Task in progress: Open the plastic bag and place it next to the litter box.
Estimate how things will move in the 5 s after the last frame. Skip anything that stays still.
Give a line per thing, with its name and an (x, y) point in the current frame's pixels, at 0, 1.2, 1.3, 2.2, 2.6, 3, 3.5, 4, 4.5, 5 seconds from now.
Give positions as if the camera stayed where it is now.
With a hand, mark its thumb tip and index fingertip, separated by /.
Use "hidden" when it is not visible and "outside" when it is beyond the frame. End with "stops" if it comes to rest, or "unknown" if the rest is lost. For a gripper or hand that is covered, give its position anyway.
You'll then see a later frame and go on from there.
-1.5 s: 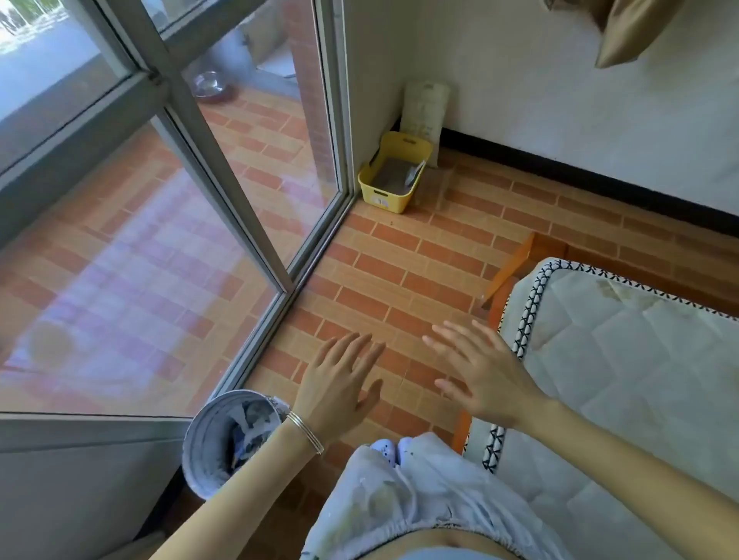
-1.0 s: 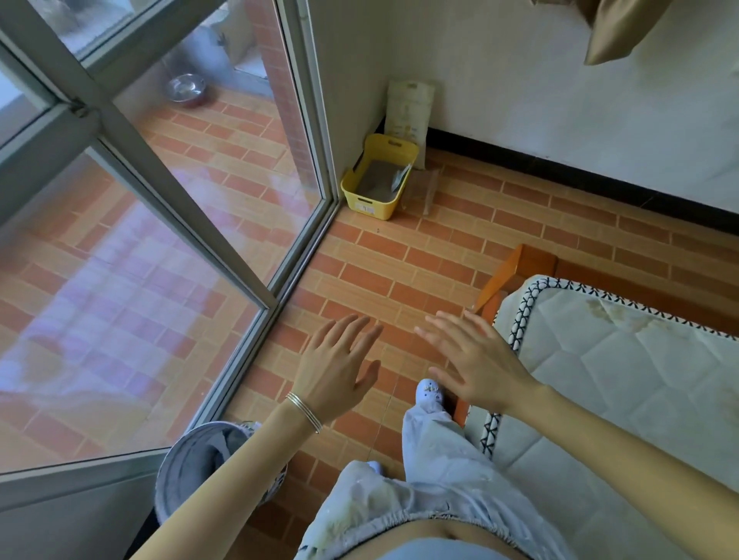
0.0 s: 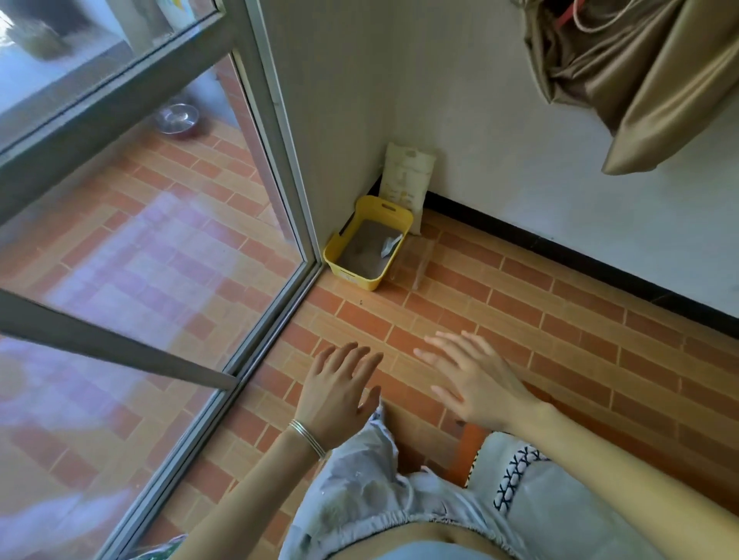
left hand: (378, 384)/(377, 358) (443, 225)/(425, 216) (450, 226)/(432, 217) (447, 229)/(434, 226) (433, 260)/(423, 257) (422, 280)/(413, 278) (418, 292)/(417, 288) (423, 293)/(422, 293) (429, 289)/(426, 287) (413, 281)/(410, 277)
right hand: (432, 384)/(416, 348) (467, 205)/(441, 197) (473, 208)/(447, 202) (449, 206)/(433, 206) (430, 243)/(417, 243) (422, 268)/(411, 267) (426, 270)/(414, 270) (425, 277)/(422, 278) (415, 272)/(411, 272) (416, 270)/(416, 270)

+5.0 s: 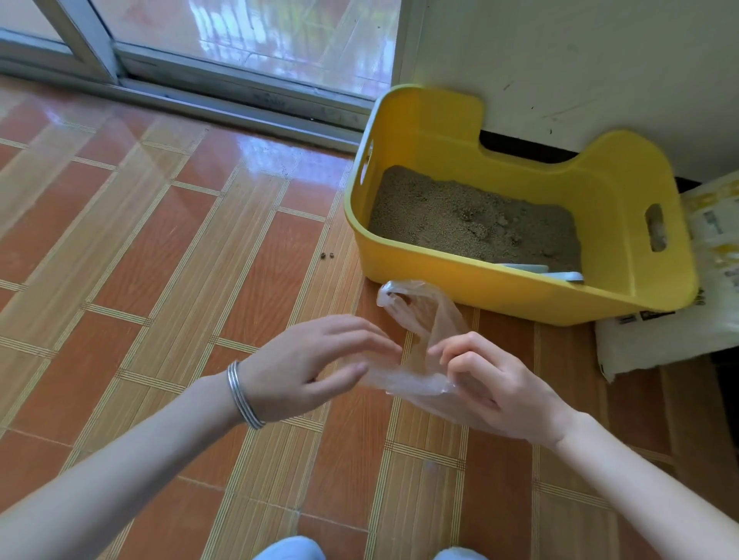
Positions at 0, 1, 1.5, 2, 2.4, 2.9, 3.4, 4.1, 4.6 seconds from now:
clear plastic bag: (425, 360) (433, 364) (449, 374) (436, 394) (421, 389) (413, 395) (405, 392) (398, 386) (390, 404)
left hand: (370, 359)/(398, 350) (371, 392)/(409, 386) (412, 372)/(404, 376) (352, 403)/(376, 412) (347, 405)/(361, 406) (378, 379)/(357, 404) (356, 439)/(405, 357) (359, 423)/(375, 355) (358, 442)/(383, 414)
right hand: (446, 375)/(453, 377) (472, 358)/(447, 339) (469, 356)/(468, 356) (507, 377)/(489, 383) (497, 396)/(470, 381) (444, 447)/(448, 451) (432, 396)/(465, 437) (440, 444)/(414, 372) (416, 446)/(385, 393)

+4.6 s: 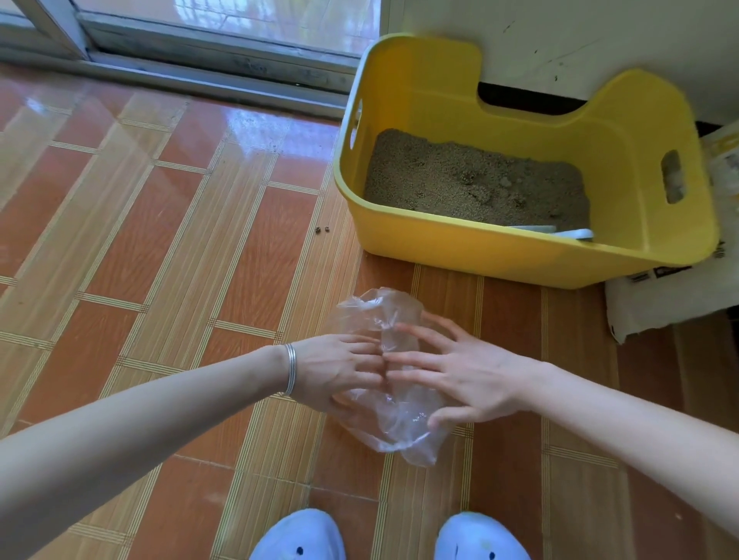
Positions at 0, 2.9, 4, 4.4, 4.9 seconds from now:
clear plastic bag: (394, 376) (414, 342) (387, 335) (385, 322) (391, 327)
left hand: (363, 416)/(388, 387) (347, 371)/(347, 344) (323, 386)/(363, 323) (359, 346)/(319, 349) (335, 346)/(363, 300)
right hand: (422, 418)/(388, 367) (507, 390)/(486, 384) (428, 364)/(407, 329) (421, 344)/(431, 333) (436, 351)/(442, 342)

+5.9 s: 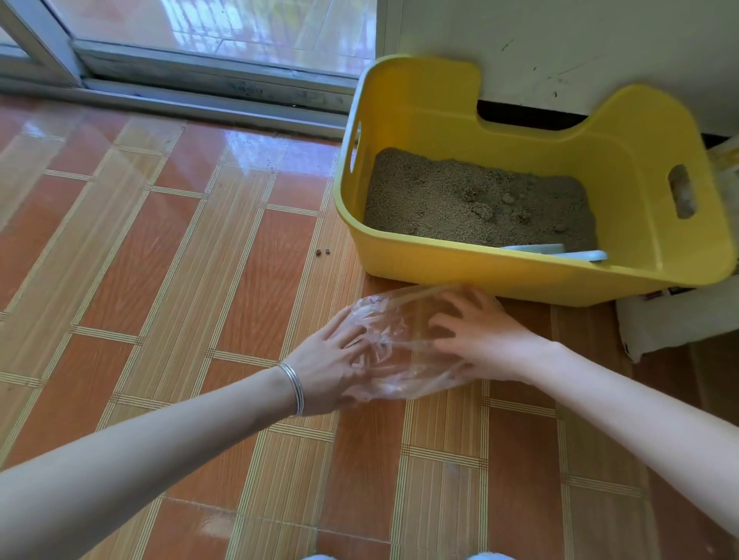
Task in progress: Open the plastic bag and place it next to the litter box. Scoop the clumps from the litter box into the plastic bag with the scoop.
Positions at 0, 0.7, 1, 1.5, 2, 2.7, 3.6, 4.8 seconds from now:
clear plastic bag: (404, 344) (394, 333) (390, 334) (398, 337) stops
light blue slotted litter scoop: (557, 252) (557, 252) (557, 252) (557, 252) (557, 252) (543, 228) (528, 230) (570, 216)
left hand: (357, 403)/(368, 373) (355, 344)/(363, 313) (354, 356)/(352, 310) (381, 264)/(383, 229) (431, 250)/(421, 224) (404, 247)/(382, 241) (467, 242)/(447, 240) (473, 249)/(444, 249)
right hand: (456, 372)/(441, 347) (424, 359)/(434, 348) (433, 375)/(433, 352) (464, 286)/(450, 252) (541, 242)/(517, 223) (566, 240)/(525, 232) (552, 257)/(548, 234) (584, 228)/(602, 219)

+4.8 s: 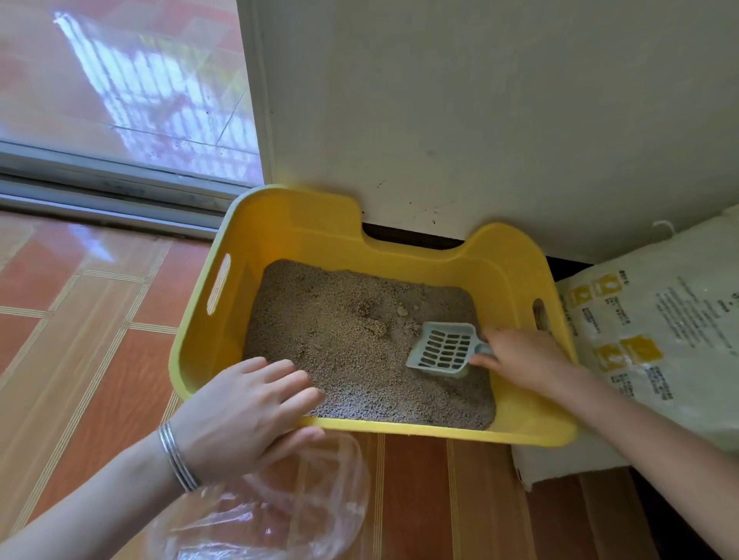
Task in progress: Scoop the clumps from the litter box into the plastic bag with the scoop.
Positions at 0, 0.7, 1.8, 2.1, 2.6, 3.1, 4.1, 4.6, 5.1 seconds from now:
clear plastic bag: (268, 506) (268, 506) (268, 506) (268, 506) (268, 506) (268, 506) (268, 506) (264, 499) (262, 490)
light blue slotted litter scoop: (448, 349) (420, 332) (324, 304) (345, 314) (361, 349) (370, 382) (274, 536) (245, 534) (260, 493)
bunch of gray litter clumps: (371, 319) (371, 319) (310, 300) (333, 313) (352, 340) (357, 371) (276, 468) (254, 497) (253, 497)
left hand: (328, 427)/(309, 409) (319, 425)/(292, 411) (319, 426)/(286, 414) (319, 425)/(294, 410) (317, 426)/(290, 413) (293, 421)/(267, 419) (157, 511)/(168, 476) (163, 519)/(182, 475) (159, 517)/(182, 474)
right hand: (467, 352)/(483, 341) (435, 339)/(438, 328) (348, 319)/(354, 316) (376, 329)/(383, 324) (395, 358)/(403, 355) (408, 387)/(405, 363) (365, 504)/(355, 444) (306, 524)/(301, 493) (383, 507)/(329, 468)

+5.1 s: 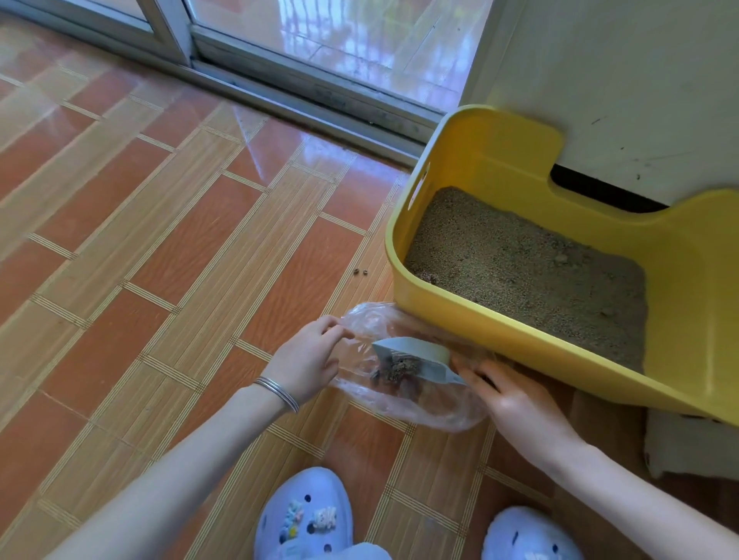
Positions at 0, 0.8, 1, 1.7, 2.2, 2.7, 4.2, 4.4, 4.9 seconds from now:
light blue slotted litter scoop: (420, 361) (475, 361) (530, 350) (541, 314) (505, 313) (458, 286) (444, 279) stops
gray litter clump: (427, 278) (427, 278) (427, 278) (427, 278) (427, 278) (427, 278) (432, 278) (434, 279) (445, 276)
left hand: (335, 353)/(352, 331) (349, 345)/(367, 333) (370, 315)/(391, 308) (421, 275)/(398, 277) stops
right hand: (510, 421)/(469, 371) (531, 417)/(513, 357) (597, 408)/(571, 339) (574, 328)/(571, 315) (529, 324)/(519, 307) (474, 293)/(467, 279) (473, 295)/(468, 278) (474, 297)/(468, 280) (480, 299)/(473, 280)

